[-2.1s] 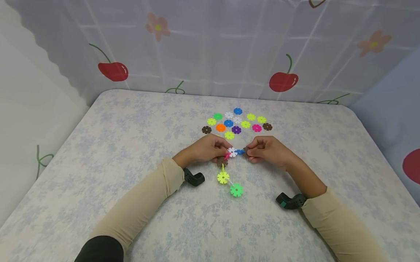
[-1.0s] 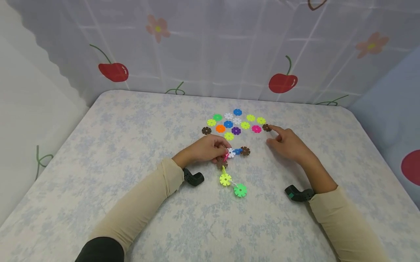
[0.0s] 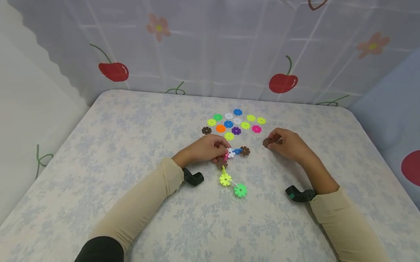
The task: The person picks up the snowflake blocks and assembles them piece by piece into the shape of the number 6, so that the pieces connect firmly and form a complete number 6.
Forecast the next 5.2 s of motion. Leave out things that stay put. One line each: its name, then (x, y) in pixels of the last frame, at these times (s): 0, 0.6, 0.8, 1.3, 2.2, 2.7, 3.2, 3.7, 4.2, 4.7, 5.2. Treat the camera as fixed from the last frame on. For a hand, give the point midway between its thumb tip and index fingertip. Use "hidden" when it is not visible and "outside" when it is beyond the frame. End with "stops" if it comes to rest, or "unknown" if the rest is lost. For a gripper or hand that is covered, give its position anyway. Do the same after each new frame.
brown snowflake block: (268, 143) (251, 152) (250, 152) (250, 151) (246, 150) stops
pink snowflake block: (257, 129) (257, 129) (257, 129) (257, 129) (257, 129) (257, 129) (257, 129) (258, 133) (262, 146) (259, 152) (256, 152)
right hand: (270, 143) (257, 153) (255, 152) (255, 152) (250, 152) (250, 152) (264, 135) (264, 137) (264, 146) (263, 151) (258, 150)

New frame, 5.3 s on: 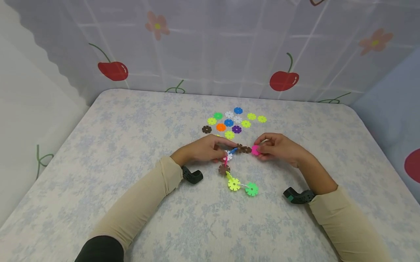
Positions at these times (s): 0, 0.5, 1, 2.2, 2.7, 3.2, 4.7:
brown snowflake block: (240, 148) (238, 149) (235, 150) (233, 151) (234, 151) (234, 152) (230, 151)
brown snowflake block: (247, 150) (245, 150) (242, 150) (239, 150) (240, 150) (239, 151) (235, 148)
pink snowflake block: (256, 150) (253, 151) (249, 151) (247, 151) (247, 151) (247, 151) (241, 148)
yellow snowflake block: (262, 119) (262, 119) (262, 119) (262, 119) (262, 119) (263, 122) (250, 150)
right hand: (258, 148) (256, 151) (253, 151) (255, 143) (267, 122) (266, 122) (257, 152)

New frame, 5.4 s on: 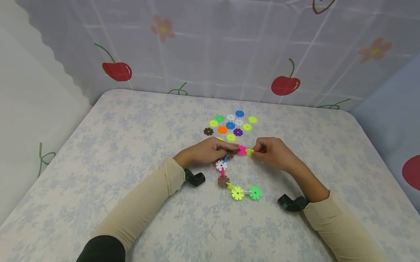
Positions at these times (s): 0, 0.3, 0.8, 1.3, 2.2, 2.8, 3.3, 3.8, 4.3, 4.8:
yellow snowflake block: (250, 152) (249, 151) (249, 151) (246, 151) (246, 153) (246, 153) (245, 152) stops
yellow snowflake block: (247, 127) (247, 127) (247, 127) (247, 127) (247, 127) (253, 138) (254, 154) (251, 154) (248, 155) (248, 155)
right hand: (255, 155) (254, 155) (254, 155) (251, 154) (252, 128) (256, 136) (259, 152) (256, 153) (252, 154) (252, 153)

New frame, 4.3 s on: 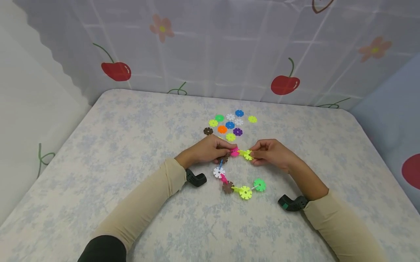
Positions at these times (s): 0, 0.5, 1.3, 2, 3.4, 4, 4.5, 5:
brown snowflake block: (224, 159) (224, 159) (224, 159) (224, 159) (221, 160) (221, 162) (220, 164) (217, 166)
pink snowflake block: (235, 152) (234, 151) (234, 152) (234, 151) (231, 151) (230, 153) (228, 153) (225, 155)
yellow snowflake block: (241, 153) (241, 152) (241, 152) (241, 151) (237, 150) (236, 151) (234, 150) (230, 151)
yellow snowflake block: (248, 155) (248, 154) (250, 154) (249, 153) (245, 150) (244, 150) (240, 149) (238, 150)
yellow snowflake block: (253, 119) (253, 119) (253, 119) (258, 128) (253, 153) (252, 153) (248, 150) (246, 153)
right hand: (252, 154) (252, 153) (260, 121) (261, 128) (258, 158) (256, 159) (253, 156) (248, 132)

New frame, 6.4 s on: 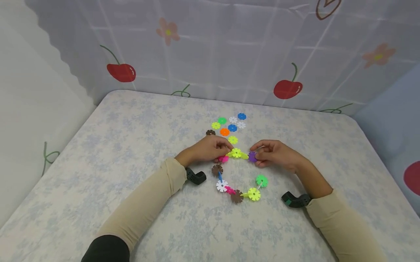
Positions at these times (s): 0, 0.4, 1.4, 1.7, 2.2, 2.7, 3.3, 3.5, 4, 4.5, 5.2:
brown snowflake block: (217, 170) (217, 171) (216, 172) (215, 173) (214, 175) (213, 175) (214, 175) (213, 175) (213, 176) (215, 180) (220, 185)
pink snowflake block: (224, 159) (223, 159) (221, 159) (219, 159) (217, 161) (217, 162) (218, 162) (217, 162) (216, 162) (215, 165) (217, 169)
yellow snowflake block: (230, 154) (229, 155) (227, 155) (225, 155) (224, 157) (225, 157) (224, 157) (224, 157) (222, 157) (221, 159) (221, 163)
yellow snowflake block: (236, 153) (236, 153) (234, 153) (232, 153) (231, 155) (231, 155) (231, 154) (231, 154) (228, 154) (226, 156) (226, 158)
yellow snowflake block: (245, 156) (244, 156) (241, 155) (240, 155) (238, 156) (239, 157) (238, 156) (238, 156) (236, 155) stops
purple snowflake block: (253, 156) (252, 158) (248, 158) (246, 158) (245, 158) (246, 159) (246, 158) (245, 158) (243, 156) (240, 154) (240, 154)
yellow snowflake block: (233, 140) (233, 140) (233, 140) (233, 140) (233, 140) (234, 140) (251, 149) (255, 157) (252, 160) (248, 157) (247, 156)
right hand: (255, 155) (253, 158) (251, 158) (249, 157) (250, 144) (236, 140) (254, 149) (260, 156) (257, 161) (253, 159) (251, 162)

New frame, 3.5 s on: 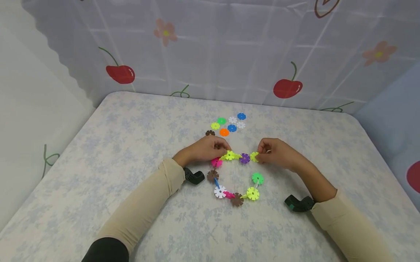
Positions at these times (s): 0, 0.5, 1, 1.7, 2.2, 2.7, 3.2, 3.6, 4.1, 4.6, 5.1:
multicolored snowflake block chain: (221, 186) (221, 186) (223, 188) (227, 192) (229, 192) stops
brown snowflake block: (213, 176) (212, 177) (214, 181) (219, 186) (221, 188) stops
brown snowflake block: hidden hidden (214, 173) (218, 178) (220, 180) stops
pink snowflake block: (217, 163) (215, 163) (214, 166) (216, 170) (218, 171) (215, 175) stops
yellow snowflake block: (223, 158) (221, 158) (220, 160) (220, 164) (222, 165) (218, 168) stops
yellow snowflake block: (230, 155) (227, 155) (225, 157) (225, 159) (226, 160) (222, 162) stops
yellow snowflake block: (237, 156) (235, 155) (233, 154) (233, 155) (233, 156) (229, 158) stops
purple snowflake block: (244, 159) (242, 157) (239, 155) (239, 154) (239, 155) (235, 156) stops
yellow snowflake block: (255, 157) (251, 161) (247, 157) (246, 157) (246, 157) (243, 158) stops
white snowflake block: (241, 125) (241, 125) (241, 125) (241, 125) (241, 125) (241, 125) (241, 125) (241, 126) (242, 128) (251, 144) (252, 157)
right hand: (259, 157) (256, 162) (252, 160) (251, 163) (250, 162) (246, 164) (255, 139) (242, 129) (244, 130) (253, 141) (255, 156)

